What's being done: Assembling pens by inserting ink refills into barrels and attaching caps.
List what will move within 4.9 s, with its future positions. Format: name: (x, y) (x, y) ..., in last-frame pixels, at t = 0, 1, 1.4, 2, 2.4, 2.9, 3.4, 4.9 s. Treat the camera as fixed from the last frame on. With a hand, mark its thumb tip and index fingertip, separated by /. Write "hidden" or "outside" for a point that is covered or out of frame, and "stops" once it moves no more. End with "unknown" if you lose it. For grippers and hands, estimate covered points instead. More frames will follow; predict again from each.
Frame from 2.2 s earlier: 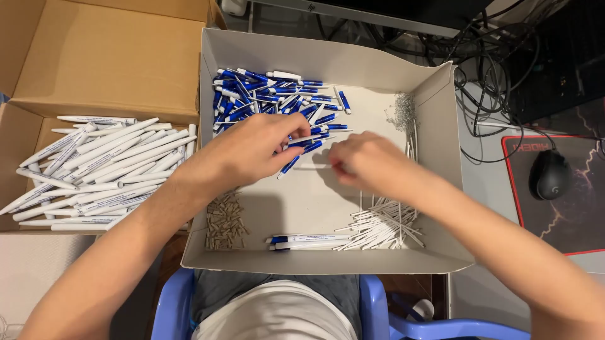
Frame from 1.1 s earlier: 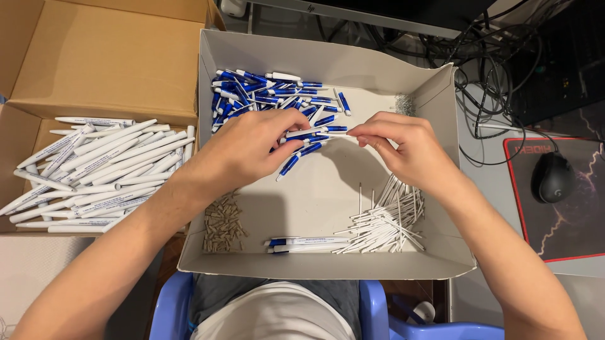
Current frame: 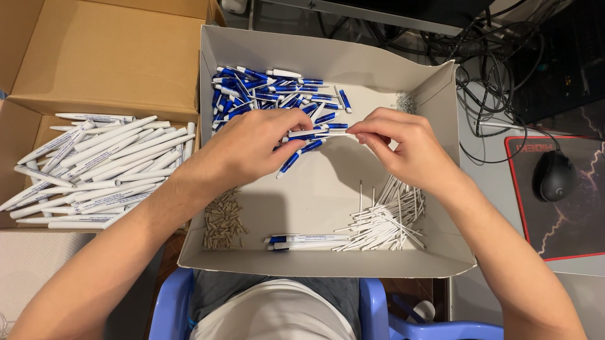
thin white ink refill: (324, 135) (328, 139) (329, 139) (332, 137) (339, 138) (266, 51) (130, 9) (316, 133)
small metal spring: hidden hidden hidden hidden (369, 142) (292, 30) hidden (347, 131)
left hand: (299, 141)/(307, 129) (303, 145)/(308, 136) (303, 145)/(309, 136) (305, 140)/(321, 130) (307, 133)/(319, 138) (226, 86)/(241, 88) (114, 31)/(137, 39) (297, 136)/(297, 147)
right hand: (360, 131)/(347, 134) (351, 139)/(343, 137) (354, 136)/(342, 138) (358, 140)/(339, 134) (358, 146)/(342, 122) (292, 132)/(284, 136) (148, 133)/(134, 141) (390, 140)/(386, 133)

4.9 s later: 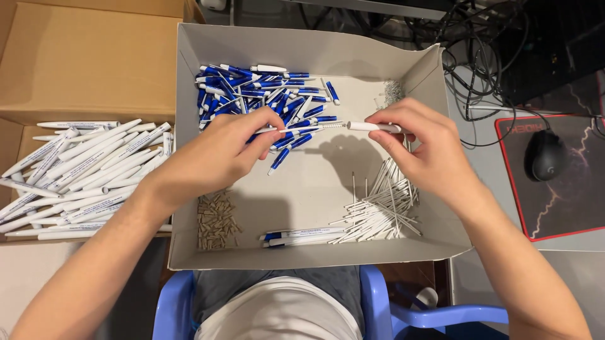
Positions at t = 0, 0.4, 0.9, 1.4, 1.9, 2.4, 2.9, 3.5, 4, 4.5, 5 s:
white pen barrel: (380, 127) (380, 129) (346, 139) (342, 139) stops
left hand: (278, 133)/(280, 145) (276, 135)/(279, 149) (297, 148)/(305, 140) (294, 143)/(311, 132) (292, 150)/(302, 136) (289, 150)/(302, 122) (285, 154)/(296, 141) stops
right hand: (372, 132)/(368, 124) (372, 136)/(366, 126) (346, 145)/(330, 134) (337, 146)/(334, 138) (335, 141)/(327, 140) (342, 144)/(333, 134) (340, 140)/(334, 138) (338, 148)/(333, 141) (336, 153)/(331, 138) (337, 150)/(332, 141) (337, 147)/(334, 137)

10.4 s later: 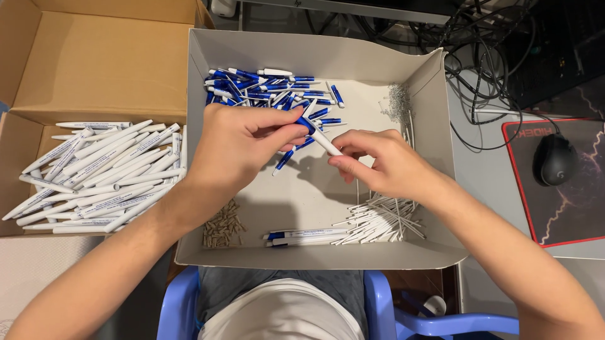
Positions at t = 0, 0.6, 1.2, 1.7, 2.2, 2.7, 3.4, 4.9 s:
white pen barrel: (335, 152) (339, 159) (303, 214) (309, 220) stops
blue pen cap with white clip: (306, 125) (297, 155) (269, 217) (269, 225) stops
thin white ink refill: hidden hidden hidden hidden hidden (346, 186) (335, 158) (294, 141)
left hand: (299, 130)/(304, 115) (285, 145)/(283, 132) (255, 176)/(245, 184) (248, 184)/(233, 194) (243, 182)/(220, 195) (244, 194)/(231, 199) (306, 164)/(310, 167) (269, 156)/(275, 163)
right hand: (333, 159)/(331, 161) (336, 165)/(331, 162) (306, 222)/(299, 212) (319, 213)/(318, 214) (344, 225)/(352, 218) (355, 197)/(356, 198) (333, 164)/(321, 152) (400, 89)/(401, 87)

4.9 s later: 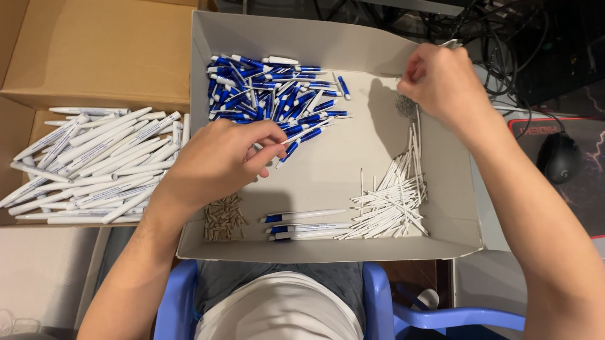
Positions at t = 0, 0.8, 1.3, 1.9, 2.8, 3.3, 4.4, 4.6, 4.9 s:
thin white ink refill: (302, 134) (305, 134) (311, 140) (315, 143) (323, 156) (323, 148) (333, 147) (335, 144) (327, 143)
small metal spring: hidden (376, 94) (357, 132) (348, 136) hidden hidden hidden hidden hidden
left hand: (276, 149)/(281, 157) (276, 146)/(281, 158) (277, 148)/(282, 166) (279, 150)/(281, 170) (296, 161)/(290, 172) (306, 154)/(308, 144) (299, 147)/(287, 168) (299, 138)/(286, 155) (260, 135)/(264, 100)
right hand: (410, 83)/(411, 81) (384, 97)/(377, 99) (364, 133)/(365, 133) (355, 138)/(356, 137) (344, 151)/(341, 155) (346, 149)/(340, 151) (351, 137)/(351, 151) (341, 154)/(332, 146) (351, 147)/(341, 151)

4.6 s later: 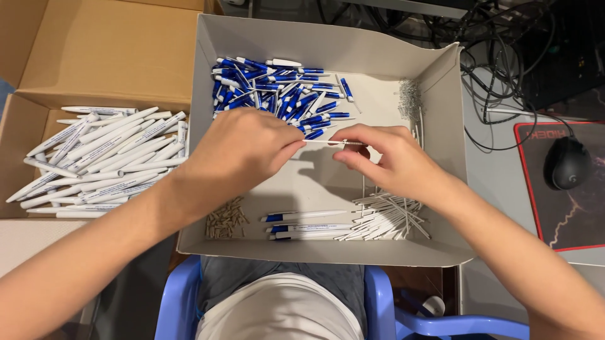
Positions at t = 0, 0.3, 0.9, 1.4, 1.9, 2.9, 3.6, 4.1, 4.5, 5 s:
thin white ink refill: (333, 142) (325, 141) (326, 140) (325, 142) (345, 123) (387, 104) (379, 112) (360, 131) (340, 144) hidden
white pen barrel: hidden hidden (153, 165) (145, 164) (112, 132) (311, 160) (310, 165) (309, 167) (310, 165) (292, 131)
left hand: (297, 135)/(284, 152) (259, 132)/(264, 97) (138, 168)/(142, 163) (139, 169)/(151, 161) (115, 135)/(119, 121) (303, 173)/(312, 167) (305, 176)/(310, 174) (306, 175)/(311, 174) (305, 173)/(310, 172) (281, 146)/(288, 137)
right hand: (340, 152)/(330, 144) (349, 146)/(340, 150) (347, 147)/(337, 143) (345, 143)/(337, 142) (355, 129)/(350, 132) (370, 121)/(362, 120) (351, 140)/(350, 128) (342, 145)/(332, 141) (346, 138)/(335, 140) (344, 162)/(337, 166)

